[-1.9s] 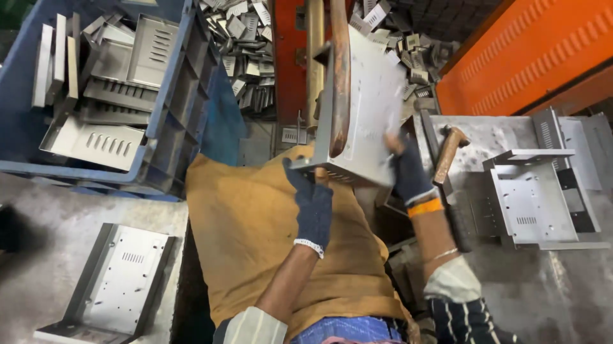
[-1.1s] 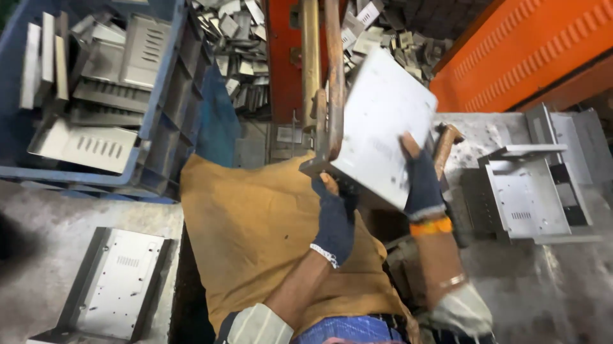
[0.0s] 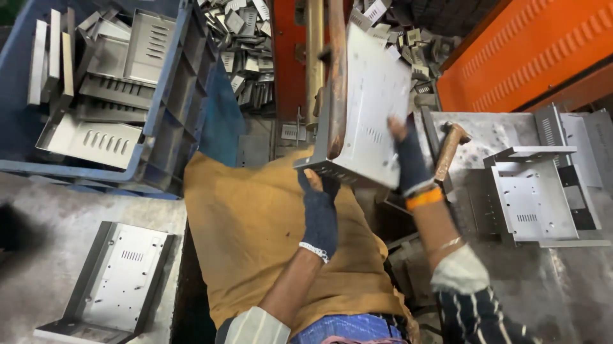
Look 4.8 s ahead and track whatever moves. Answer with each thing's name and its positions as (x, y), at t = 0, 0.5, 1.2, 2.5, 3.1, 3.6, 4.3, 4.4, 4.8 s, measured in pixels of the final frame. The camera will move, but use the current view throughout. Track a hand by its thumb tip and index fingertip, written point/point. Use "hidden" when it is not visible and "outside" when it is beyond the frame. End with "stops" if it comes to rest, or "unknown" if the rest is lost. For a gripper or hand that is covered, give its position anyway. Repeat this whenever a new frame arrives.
folded sheet-metal chassis: (366, 110) (355, 161) (392, 130) (328, 190) (264, 132) (269, 130) (277, 116) (272, 125) (357, 220)
left hand: (307, 173)/(313, 157) (320, 151)/(301, 112) (327, 171)/(314, 118) (265, 205)/(273, 201) (318, 136)/(290, 145) (318, 133)/(297, 142) (315, 129)/(305, 127) (320, 126)/(298, 132) (401, 222)/(387, 233)
right hand: (393, 125)/(387, 118) (351, 124)/(356, 136) (355, 130)/(375, 146) (388, 187)/(382, 183) (332, 174)/(349, 120) (330, 170)/(344, 124) (383, 132)/(357, 106) (382, 133)/(355, 110) (425, 177)/(421, 192)

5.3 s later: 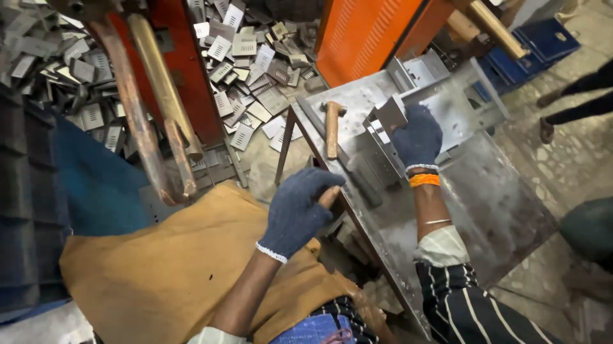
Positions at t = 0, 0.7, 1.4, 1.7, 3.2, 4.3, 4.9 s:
folded sheet-metal chassis: (441, 113) (414, 116) stops
folded sheet-metal chassis: outside outside outside outside outside (65, 192) (133, 193)
small louvered metal panel: outside outside outside outside outside (141, 216) (199, 211)
left hand: (336, 191)/(337, 182) (183, 244)/(184, 218) outside outside outside (140, 229)/(161, 210) (171, 207)/(207, 203)
right hand: (393, 125)/(403, 111) (215, 244)/(212, 238) outside outside (105, 262)/(144, 249) (243, 145)/(244, 119) (243, 197)/(249, 166)

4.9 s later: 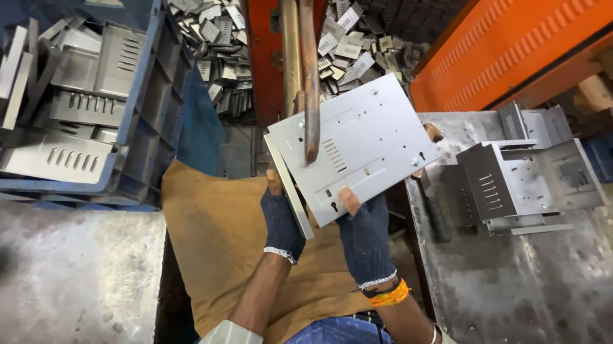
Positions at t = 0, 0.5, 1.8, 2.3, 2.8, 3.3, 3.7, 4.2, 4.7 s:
folded sheet-metal chassis: (354, 148) (355, 148) (341, 95) (346, 92) (344, 117) (345, 105) (343, 101) (340, 102) (330, 99)
small louvered metal panel: (288, 186) (291, 175) (277, 127) (302, 155) (326, 182) (326, 177) (330, 176) (335, 175) (320, 176)
left hand: (268, 172)/(294, 182) (275, 164)/(299, 155) (298, 152)/(267, 105) (264, 142)/(272, 108) (281, 158)/(288, 125) (285, 159)/(295, 139) (281, 159)/(290, 140) (321, 180)/(293, 137) (320, 174)/(295, 143)
right hand: (347, 191)/(356, 166) (347, 192)/(362, 168) (333, 137)/(343, 115) (339, 142)/(351, 114) (375, 136)/(360, 124) (367, 131)/(371, 109) (365, 129)/(370, 105) (369, 117)/(361, 101) (363, 110)/(354, 89)

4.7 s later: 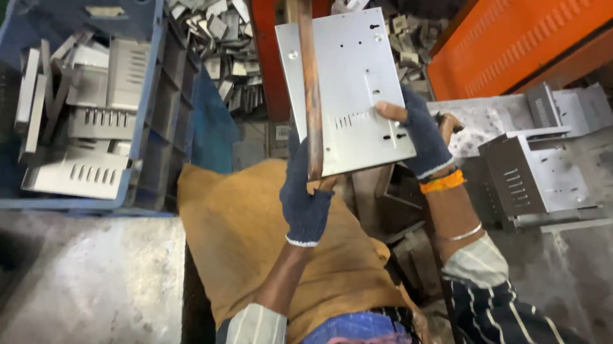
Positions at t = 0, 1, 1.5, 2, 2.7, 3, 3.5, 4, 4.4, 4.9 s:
folded sheet-metal chassis: (347, 94) (298, 101) (321, 95) (337, 184) (384, 130) (385, 127) (389, 129) (385, 129) (388, 154) (382, 195)
small louvered metal panel: (340, 176) (311, 180) (315, 174) (304, 165) (312, 146) (313, 143) (318, 144) (312, 141) (309, 169) (306, 206)
left hand: (339, 173)/(312, 142) (268, 183)/(248, 152) (280, 170)/(271, 151) (308, 155)/(285, 132) (327, 171)/(300, 111) (327, 172)/(305, 110) (328, 165)/(310, 111) (323, 159)/(305, 109) (264, 168)/(304, 133) (322, 230)/(301, 167)
right hand: (383, 104)/(372, 80) (335, 112)/(330, 90) (367, 119)/(357, 105) (349, 132)/(356, 137) (346, 122)/(370, 142) (348, 123)/(370, 140) (352, 127)/(372, 141) (348, 125)/(367, 141) (348, 157)/(369, 167) (345, 196)/(368, 207)

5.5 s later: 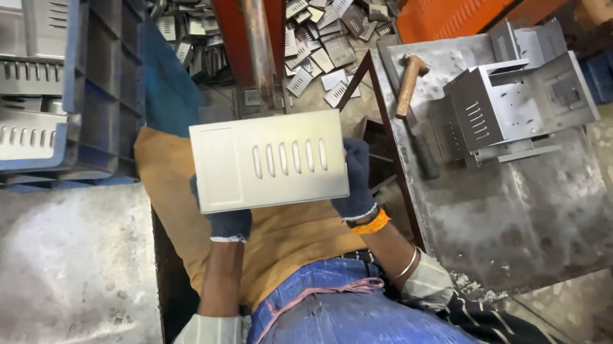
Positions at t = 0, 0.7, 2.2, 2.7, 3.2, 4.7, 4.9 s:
folded sheet-metal chassis: (270, 162) (218, 130) (181, 71) (184, 75) (191, 60) (368, 203) (487, 187)
small louvered metal panel: (270, 161) (297, 137) (288, 92) (288, 94) (289, 87) (427, 195) (552, 222)
left hand: (205, 182)/(211, 173) (240, 108)/(236, 133) (247, 82)/(236, 91) (246, 92)/(232, 90) (247, 78)/(235, 78) (418, 201)/(396, 216) (498, 228)/(487, 220)
right hand: (341, 150)/(339, 146) (333, 124)/(336, 99) (268, 122)/(285, 65) (272, 121)/(287, 66) (303, 85)/(293, 54) (440, 157)/(411, 179) (593, 173)/(546, 171)

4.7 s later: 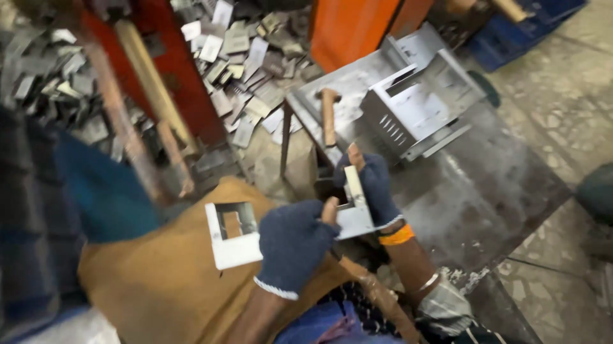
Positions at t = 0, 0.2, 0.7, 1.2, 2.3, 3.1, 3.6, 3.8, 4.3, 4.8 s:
folded sheet-metal chassis: (287, 225) (374, 169) (423, 74) (430, 69) stops
small louvered metal panel: (355, 188) (456, 171) hidden hidden hidden hidden hidden hidden hidden hidden
flat file with black handle: (316, 134) (316, 134) (316, 134) (316, 134) (325, 130) (187, 174) (209, 184) (223, 196) (226, 181) (209, 172)
wooden-handled hammer: (329, 115) (329, 115) (329, 115) (329, 115) (337, 109) (318, 101) stops
left hand: (339, 201)/(331, 220) (406, 198)/(398, 194) (361, 175)/(373, 143) (344, 160)/(347, 137) (295, 166)/(294, 160) (127, 112)/(143, 105) (140, 114)/(174, 107) (168, 134)/(183, 121) (155, 111)/(185, 120) (145, 111)/(179, 109)
right hand: (356, 148)/(343, 176) (474, 113)/(443, 125) (472, 80)/(468, 100) (407, 116)/(408, 116) (340, 155)/(348, 151) (218, 219)/(211, 212) (220, 210)/(219, 224) (235, 226)/(233, 242) (236, 210)/(224, 218) (222, 199)/(208, 209)

